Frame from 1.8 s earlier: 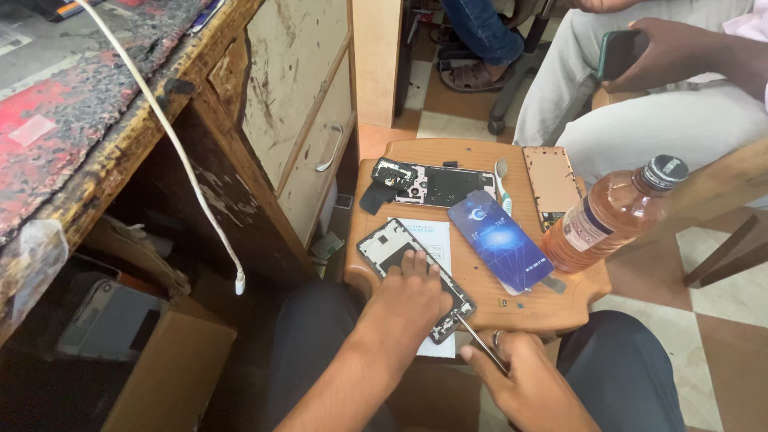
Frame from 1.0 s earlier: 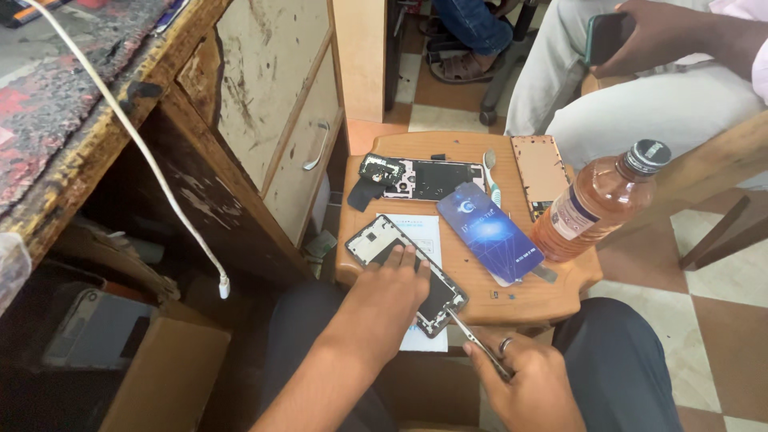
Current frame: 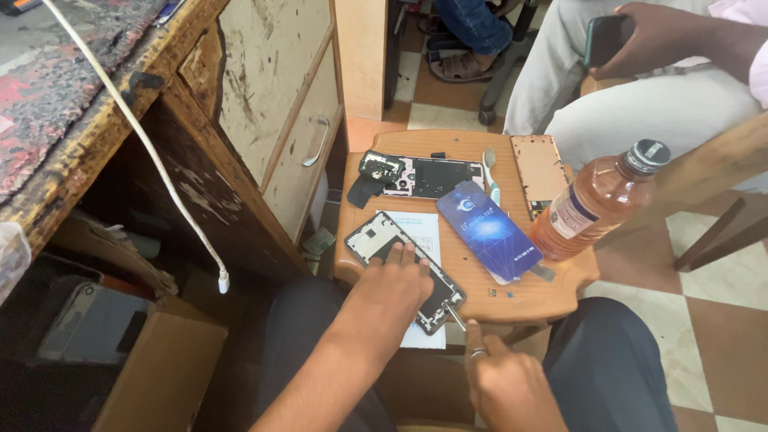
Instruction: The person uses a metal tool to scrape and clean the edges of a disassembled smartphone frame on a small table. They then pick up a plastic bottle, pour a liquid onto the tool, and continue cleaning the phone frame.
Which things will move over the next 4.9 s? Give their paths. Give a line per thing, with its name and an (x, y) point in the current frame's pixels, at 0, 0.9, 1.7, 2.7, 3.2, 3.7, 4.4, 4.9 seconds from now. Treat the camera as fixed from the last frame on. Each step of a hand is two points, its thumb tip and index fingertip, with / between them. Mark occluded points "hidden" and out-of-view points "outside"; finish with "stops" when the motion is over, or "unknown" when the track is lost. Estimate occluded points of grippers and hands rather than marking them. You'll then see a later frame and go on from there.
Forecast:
metal tweezers: (462, 323) (463, 328) (460, 329) (479, 332) (473, 327) (479, 330) (475, 313) (474, 307)
left hand: (403, 296)/(419, 261) (405, 294)/(411, 279) (408, 294)/(416, 279) (429, 321)/(415, 291) (408, 305)/(407, 288) (414, 304)/(414, 279) (417, 304)/(414, 290) (442, 334)/(450, 306)
right hand: (480, 357)/(472, 319) (468, 334)/(483, 355) (465, 341)/(453, 347) (474, 339)/(476, 326) (475, 341)/(486, 353) (467, 342)/(473, 324) (483, 314)/(465, 328) (476, 318)/(476, 306)

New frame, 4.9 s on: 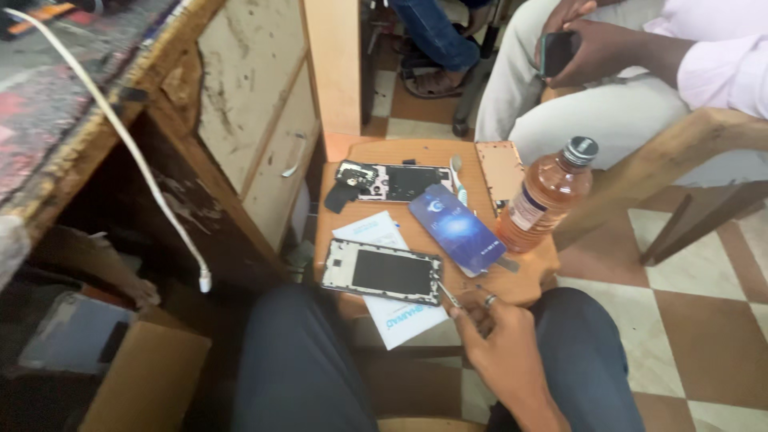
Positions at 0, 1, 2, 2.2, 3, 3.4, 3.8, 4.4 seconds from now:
metal tweezers: (454, 301) (464, 304) (458, 298) (455, 294) (459, 294) (475, 299) (469, 302) (475, 306)
left hand: (427, 332)/(434, 305) (440, 324)/(452, 263) (398, 314)/(411, 258) (398, 314)/(411, 259) (399, 313)/(413, 262) stops
right hand: (455, 311)/(456, 300) (468, 306)/(466, 294) (468, 300)/(463, 321) (458, 305)/(455, 313) (470, 301)/(462, 313) (483, 309)/(487, 304) (474, 310)/(473, 315) (474, 313)/(478, 312)

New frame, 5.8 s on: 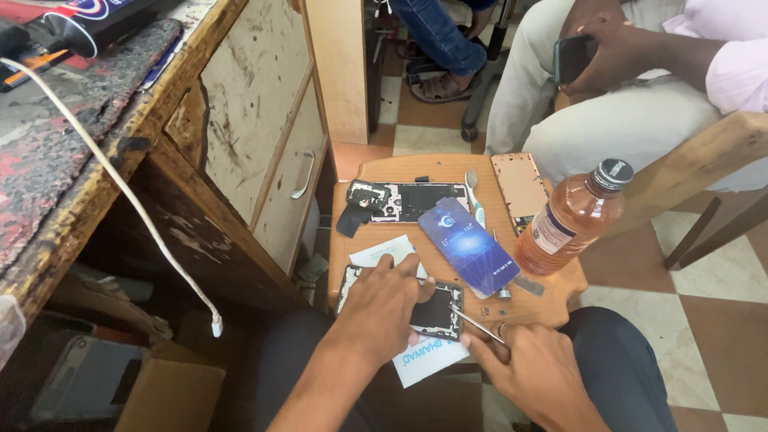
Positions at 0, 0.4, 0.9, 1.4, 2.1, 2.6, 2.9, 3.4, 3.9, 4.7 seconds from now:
metal tweezers: (482, 329) (475, 322) (452, 354) (494, 331) (488, 335) (479, 320) (488, 327) (482, 311) (482, 313) (476, 315)
right hand: (469, 340)/(514, 364) (485, 327)/(507, 350) (433, 358)/(448, 358) (491, 338)/(499, 314) (484, 344)/(509, 358) (486, 331)/(479, 326) (483, 340)/(482, 317) (499, 322)/(488, 298) (495, 322)/(510, 335) (483, 316)/(501, 329)

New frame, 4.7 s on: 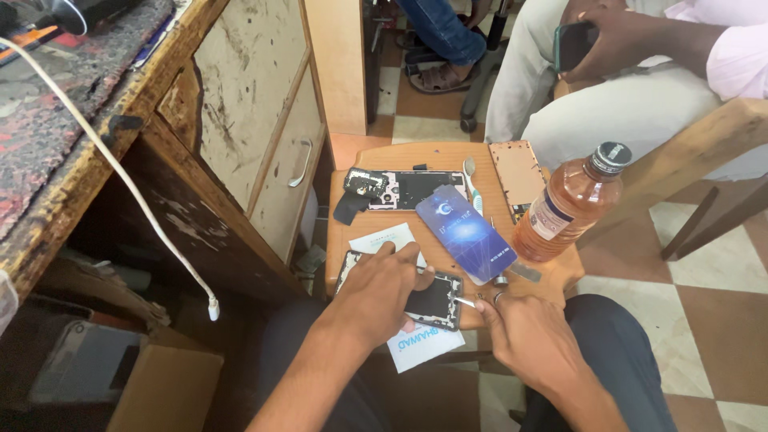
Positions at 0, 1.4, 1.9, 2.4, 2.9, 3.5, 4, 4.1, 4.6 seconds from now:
metal tweezers: (473, 305) (480, 318) (482, 318) (491, 326) (475, 318) (484, 317) (491, 328) (484, 321) (479, 321)
right hand: (480, 305)/(499, 318) (496, 336)/(497, 323) (489, 331)/(508, 339) (487, 333)/(504, 331) (483, 333)/(497, 349) (494, 326)/(510, 335) (487, 337)/(493, 309) (493, 335)/(489, 318) (492, 341)/(491, 328)

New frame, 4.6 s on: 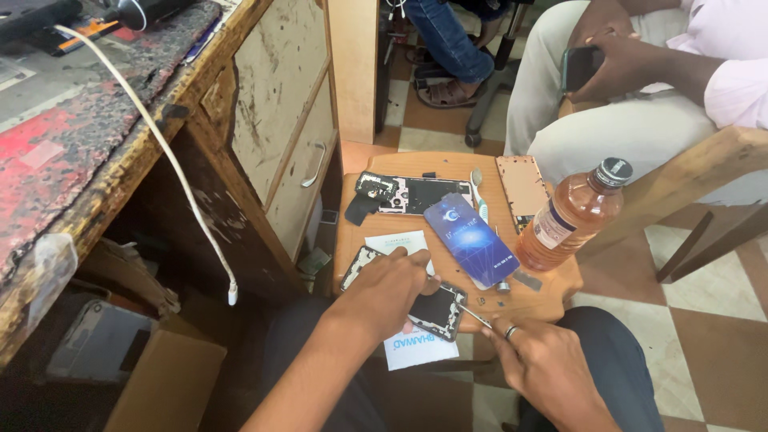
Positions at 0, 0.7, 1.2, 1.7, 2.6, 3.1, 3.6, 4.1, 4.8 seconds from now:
left hand: (399, 324)/(433, 283) (395, 324)/(433, 281) (397, 326)/(432, 284) (399, 326)/(434, 284) (397, 319)/(433, 289) (397, 317)/(435, 288) (399, 306)/(437, 289) (399, 302)/(435, 292) (394, 301)/(434, 297)
right hand: (495, 340)/(494, 328) (500, 351)/(500, 333) (495, 346)/(493, 327) (502, 336)/(489, 307) (498, 339)/(496, 319) (490, 334)/(516, 340) (493, 333)/(515, 352) (497, 338)/(495, 325) (491, 337)/(500, 333)

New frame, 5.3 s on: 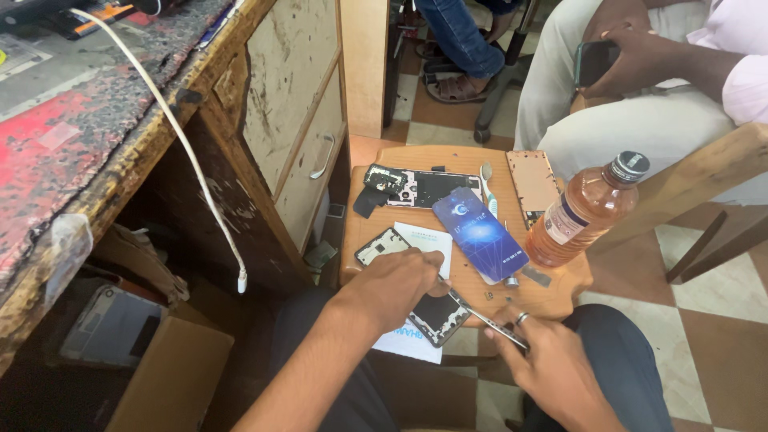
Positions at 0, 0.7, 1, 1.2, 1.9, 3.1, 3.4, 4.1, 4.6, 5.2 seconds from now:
metal tweezers: (493, 325) (495, 326) (479, 319) (494, 334) (466, 340) (437, 343) (436, 343) (446, 325) (463, 328) (494, 347)
black and silver phone frame: (413, 287) (413, 287) (412, 288) (414, 285) (404, 281) (408, 274) (409, 274) (413, 272) (409, 260) (409, 260)
left hand: (400, 294)/(444, 288) (406, 290)/(442, 289) (396, 293)/(442, 291) (399, 296)/(442, 290) (400, 330)/(390, 246) (374, 292)/(409, 250) (374, 289)/(410, 249) (382, 290)/(407, 263) (412, 329)/(440, 311) (454, 342)/(446, 339)
right hand: (491, 333)/(509, 332) (498, 339)/(498, 328) (494, 331)/(520, 356) (487, 337)/(502, 342) (470, 350)/(472, 333) (432, 356)/(430, 337) (436, 351)/(434, 334) (451, 340)/(442, 322) (460, 340)/(455, 320) (491, 358)/(480, 352)

